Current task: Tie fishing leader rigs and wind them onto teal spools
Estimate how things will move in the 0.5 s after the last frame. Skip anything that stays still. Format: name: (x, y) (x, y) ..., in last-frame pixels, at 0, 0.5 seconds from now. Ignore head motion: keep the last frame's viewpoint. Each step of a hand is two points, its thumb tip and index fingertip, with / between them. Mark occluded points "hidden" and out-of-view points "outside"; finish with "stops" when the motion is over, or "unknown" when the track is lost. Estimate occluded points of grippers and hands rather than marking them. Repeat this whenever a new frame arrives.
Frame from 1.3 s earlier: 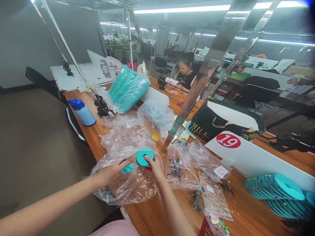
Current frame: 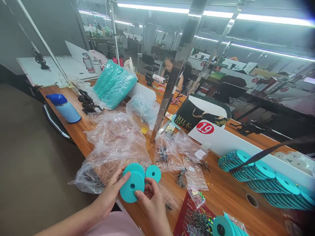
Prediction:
short stack of teal spools: (132, 183) (128, 175)
left hand: (130, 172)/(131, 166) (124, 171)/(125, 170)
right hand: (136, 191)/(140, 181) (162, 180)/(164, 176)

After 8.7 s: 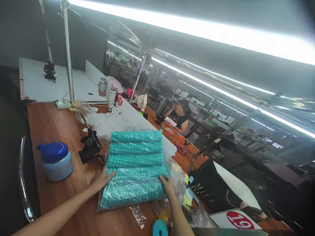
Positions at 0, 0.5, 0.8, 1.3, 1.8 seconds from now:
left hand: (114, 171)/(111, 166) (106, 179)/(107, 171) (105, 178)/(104, 169) (106, 178)/(107, 169) (107, 178)/(109, 176)
right hand: (161, 174)/(161, 178) (165, 177)/(163, 179) (143, 200)/(142, 205) (139, 212)/(135, 201) (130, 201)/(135, 191)

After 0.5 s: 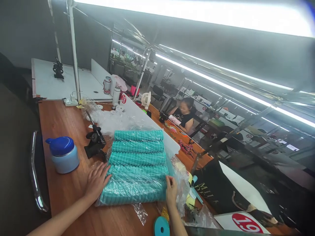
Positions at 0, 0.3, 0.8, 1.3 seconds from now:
right hand: (168, 175)/(166, 177) (146, 196)/(144, 201) (141, 207)/(138, 197) (133, 196)/(138, 186)

